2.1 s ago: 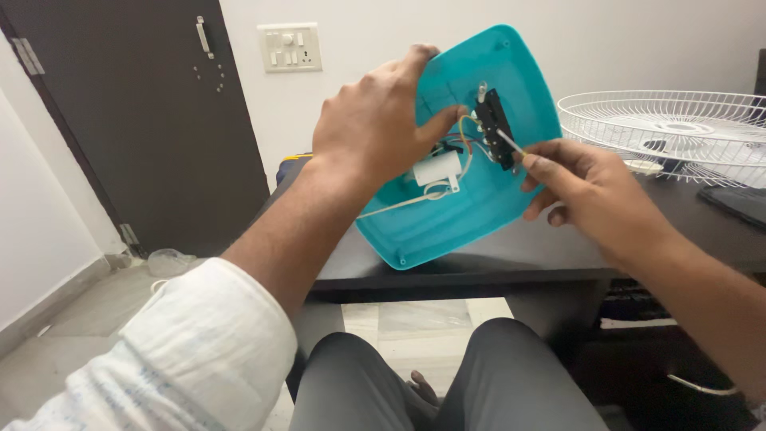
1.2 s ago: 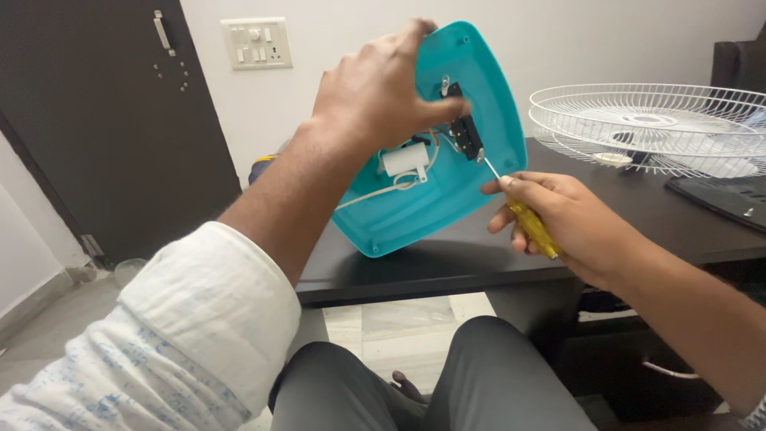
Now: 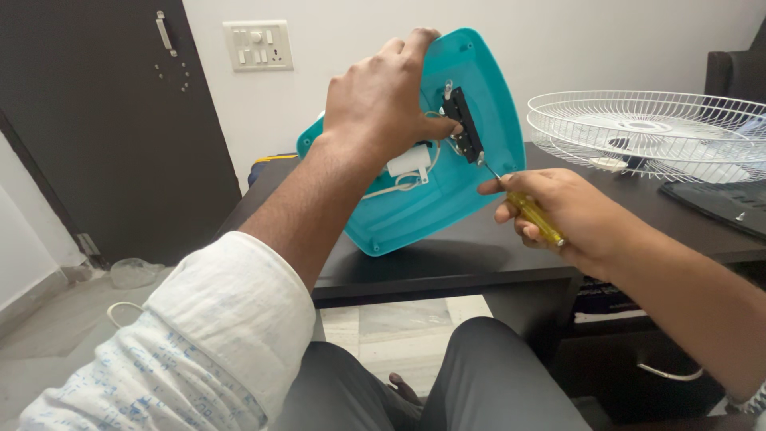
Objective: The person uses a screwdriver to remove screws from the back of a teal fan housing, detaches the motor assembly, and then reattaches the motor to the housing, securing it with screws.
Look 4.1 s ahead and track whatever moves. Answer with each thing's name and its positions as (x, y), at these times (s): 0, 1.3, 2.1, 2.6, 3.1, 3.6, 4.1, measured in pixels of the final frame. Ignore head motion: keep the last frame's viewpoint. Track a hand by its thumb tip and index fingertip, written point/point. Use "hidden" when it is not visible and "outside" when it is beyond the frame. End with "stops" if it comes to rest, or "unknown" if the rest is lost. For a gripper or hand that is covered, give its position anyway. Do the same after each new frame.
yellow-handled screwdriver: (527, 208) (529, 187) (522, 187) (518, 188) (520, 181) (524, 179) (527, 178)
left hand: (448, 136)/(429, 31) (440, 129)/(428, 51) (436, 128)/(428, 42) (433, 127)/(419, 40) (426, 128)/(418, 44) (430, 127)/(419, 42) (432, 123)/(416, 40)
right hand: (508, 179)/(483, 192) (501, 167)/(490, 174) (512, 180)/(519, 185) (486, 170)/(490, 182) (488, 163)/(474, 175) (504, 174)/(512, 181) (482, 164)/(479, 177)

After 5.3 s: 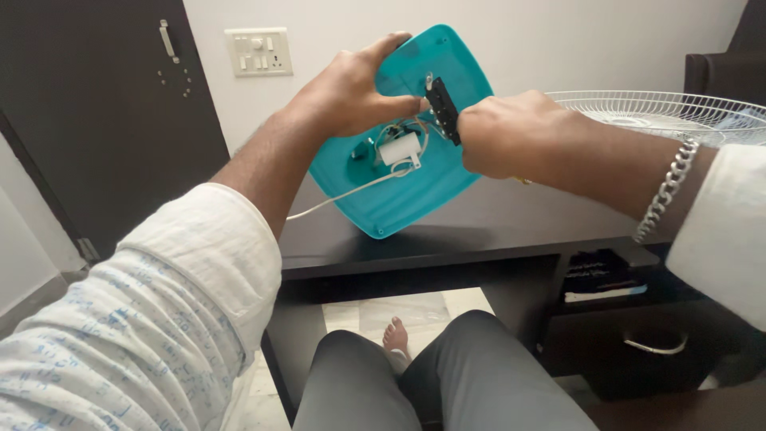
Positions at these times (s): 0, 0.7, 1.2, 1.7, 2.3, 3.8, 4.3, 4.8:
yellow-handled screwdriver: (522, 180) (519, 175) (528, 187) (512, 189) (530, 213) (520, 179) stops
right hand: (489, 154)/(491, 159) (481, 155)/(468, 165) (482, 165)/(480, 158) (469, 146)/(470, 167) (504, 178)/(504, 187) (502, 150)/(497, 152) (488, 147)/(489, 139) (500, 159)/(492, 167)

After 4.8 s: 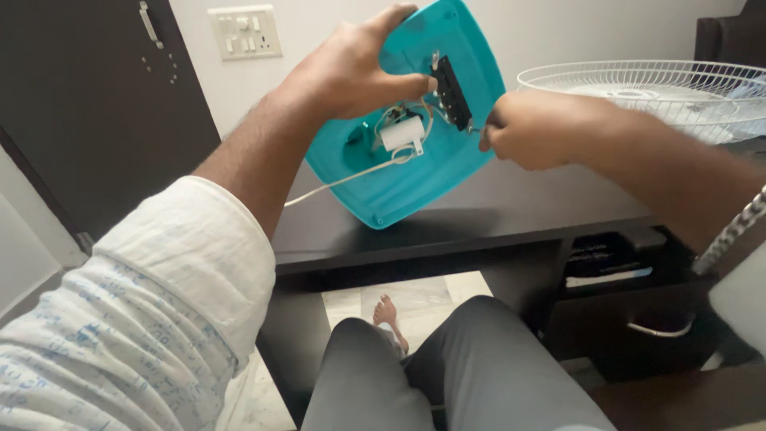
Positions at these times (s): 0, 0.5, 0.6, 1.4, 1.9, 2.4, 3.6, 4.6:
yellow-handled screwdriver: (519, 158) (517, 160) (527, 140) (531, 156) (530, 156) (530, 150) (530, 150) (551, 174)
left hand: (417, 94)/(403, 6) (417, 102)/(416, 9) (418, 95)/(416, 5) (421, 92)/(415, 9) (420, 94)/(411, 8) (419, 93)/(412, 8) (414, 108)/(415, 14) (420, 108)/(418, 9)
right hand: (503, 139)/(494, 147) (503, 134)/(482, 151) (504, 118)/(491, 128) (504, 135)/(496, 133) (497, 132)/(497, 130) (507, 121)/(502, 124) (495, 130)/(492, 129) (485, 134)/(495, 171)

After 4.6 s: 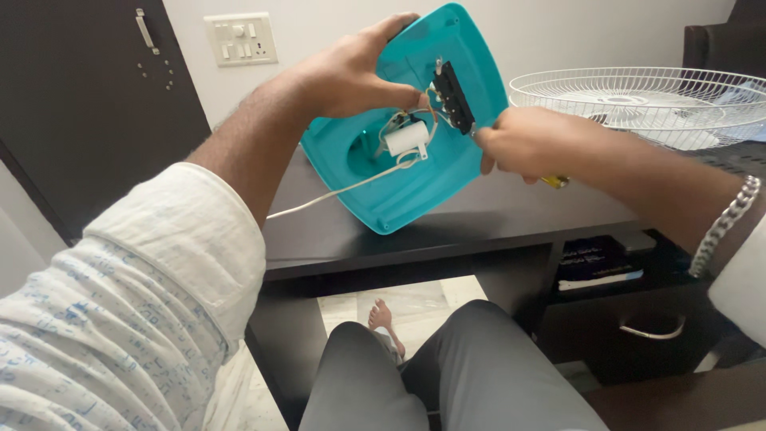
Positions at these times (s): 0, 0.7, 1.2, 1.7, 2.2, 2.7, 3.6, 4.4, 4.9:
teal plastic fan housing: (406, 120) (410, 122) (410, 121) (407, 118) (407, 118) (408, 117) (425, 115) (420, 115) (417, 116)
yellow-handled screwdriver: (546, 176) (535, 154) (533, 149) (531, 144) (530, 139) (549, 154) (586, 183) (542, 137) (534, 131)
left hand: (417, 111)/(414, 15) (420, 111)/(418, 18) (421, 114)/(419, 14) (418, 107)/(415, 11) (409, 106)/(409, 13) (411, 105)/(405, 9) (425, 104)/outside (422, 101)/outside (423, 102)/outside
right hand: (481, 137)/(490, 174) (488, 135)/(474, 156) (503, 144)/(513, 152) (493, 139)/(509, 160) (476, 132)/(475, 146) (505, 133)/(504, 142) (559, 183)/(538, 158) (490, 155)/(503, 146) (482, 152)/(493, 146)

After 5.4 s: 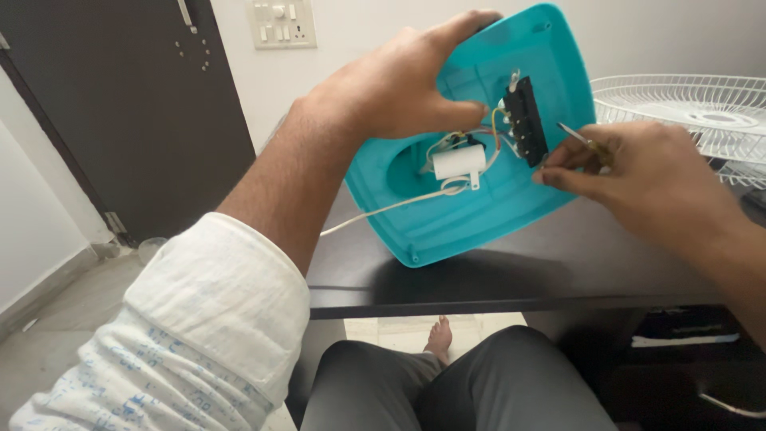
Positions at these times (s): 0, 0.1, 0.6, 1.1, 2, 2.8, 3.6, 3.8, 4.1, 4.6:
teal plastic fan housing: (470, 136) (468, 140) (467, 134) (457, 139) stops
yellow-handled screwdriver: (596, 150) (605, 149) (580, 236) (577, 216) (574, 212) (583, 203) (562, 184) (581, 198) (596, 187) (547, 171)
left hand: (467, 121)/(492, 10) (464, 122)/(491, 12) (523, 90)/outside (510, 94)/outside (514, 91)/outside (513, 94)/outside (508, 95)/outside stops
right hand: (543, 181)/(558, 169) (558, 185)/(576, 170) (561, 235)/(538, 195) (569, 188)/(541, 196) (566, 186)/(546, 195) (569, 176)/(526, 185) (576, 200)/(539, 183) (557, 177)/(539, 194) (565, 161)/(531, 173) (547, 185)/(561, 192)

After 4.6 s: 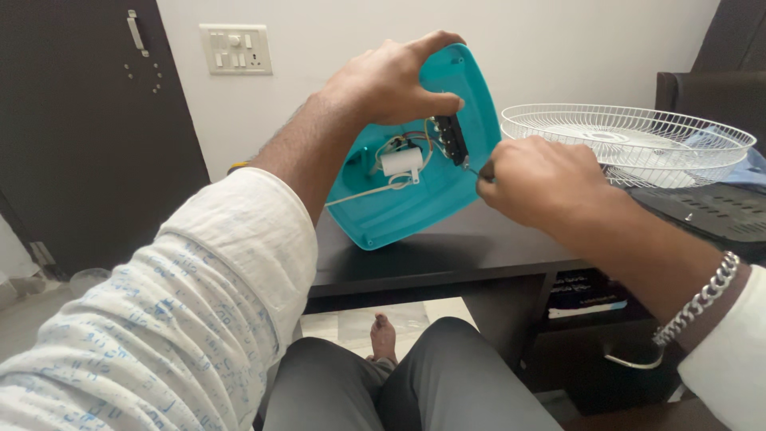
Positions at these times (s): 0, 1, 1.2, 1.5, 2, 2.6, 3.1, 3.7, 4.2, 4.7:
teal plastic fan housing: (410, 148) (409, 147) (409, 148) (410, 148) (410, 147) (412, 149) (411, 148) (397, 145) (380, 130) (387, 139)
yellow-handled screwdriver: (483, 175) (517, 182) (533, 202) (482, 174) (505, 154) (489, 151) (492, 145) (726, 170) (729, 194) outside
small silver screw: hidden hidden hidden hidden (465, 162) (464, 167) (468, 161) (679, 188) (689, 205) (718, 211)
left hand: (448, 111)/(454, 35) (447, 110)/(452, 35) (445, 111)/(453, 33) (444, 111)/(453, 35) (444, 109)/(449, 34) (444, 111)/(450, 35) (445, 110)/(451, 34) (436, 105)/(435, 28) (419, 83)/(406, 13) (415, 92)/(408, 40)
right hand: (485, 185)/(496, 192) (477, 168)/(468, 183) (478, 183)/(479, 187) (483, 185)/(489, 184) (465, 170)/(490, 181) (469, 174)/(479, 171) (476, 177)/(481, 164) (677, 195)/(688, 195) (690, 218)/(692, 217) (724, 176)/(725, 182)

